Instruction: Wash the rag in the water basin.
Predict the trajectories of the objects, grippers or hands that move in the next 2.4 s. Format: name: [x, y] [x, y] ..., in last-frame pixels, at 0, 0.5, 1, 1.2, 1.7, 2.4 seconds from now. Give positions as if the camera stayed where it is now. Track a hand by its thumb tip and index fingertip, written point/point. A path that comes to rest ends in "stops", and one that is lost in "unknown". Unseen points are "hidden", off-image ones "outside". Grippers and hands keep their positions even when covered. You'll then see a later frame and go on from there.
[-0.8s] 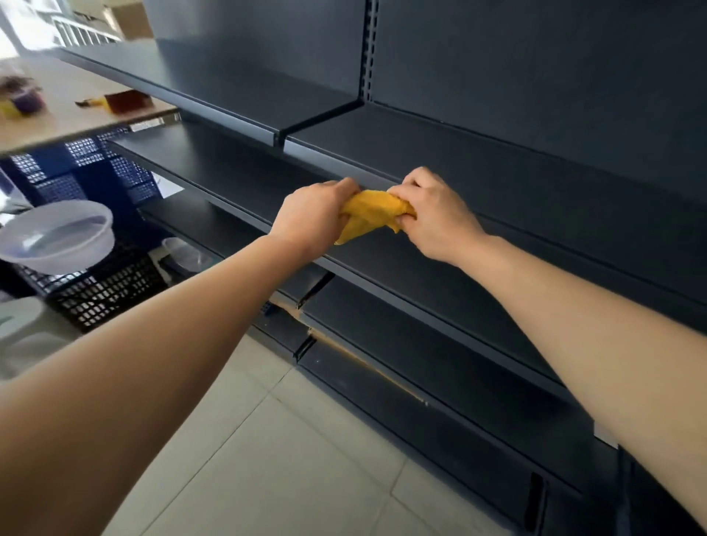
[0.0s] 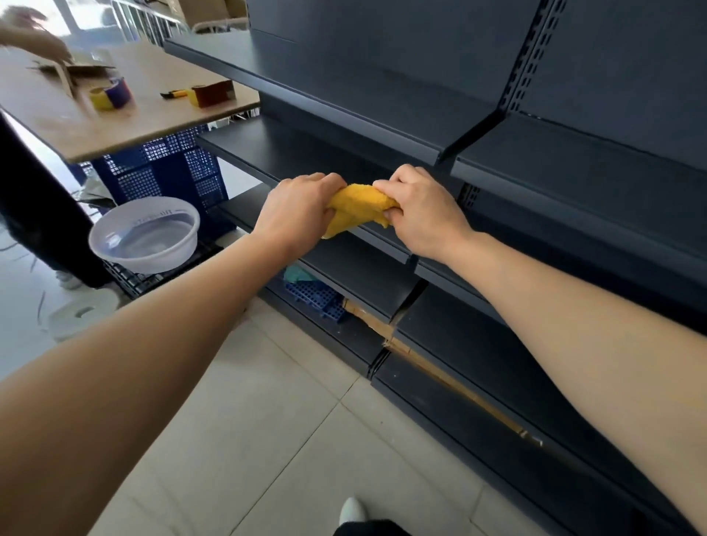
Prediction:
yellow rag: [359, 207] [239, 172] [170, 166] [158, 165] [125, 168] [134, 214]
left hand: [336, 202]/[345, 184] [213, 168]/[224, 154] [145, 159]/[161, 148] [136, 160]/[149, 152] [104, 167]/[124, 156] [116, 212]/[129, 208]
right hand: [389, 204]/[378, 187] [263, 162]/[254, 152] [190, 159]/[192, 155] [177, 156]/[178, 157] [135, 157]/[138, 165] [148, 211]/[149, 214]

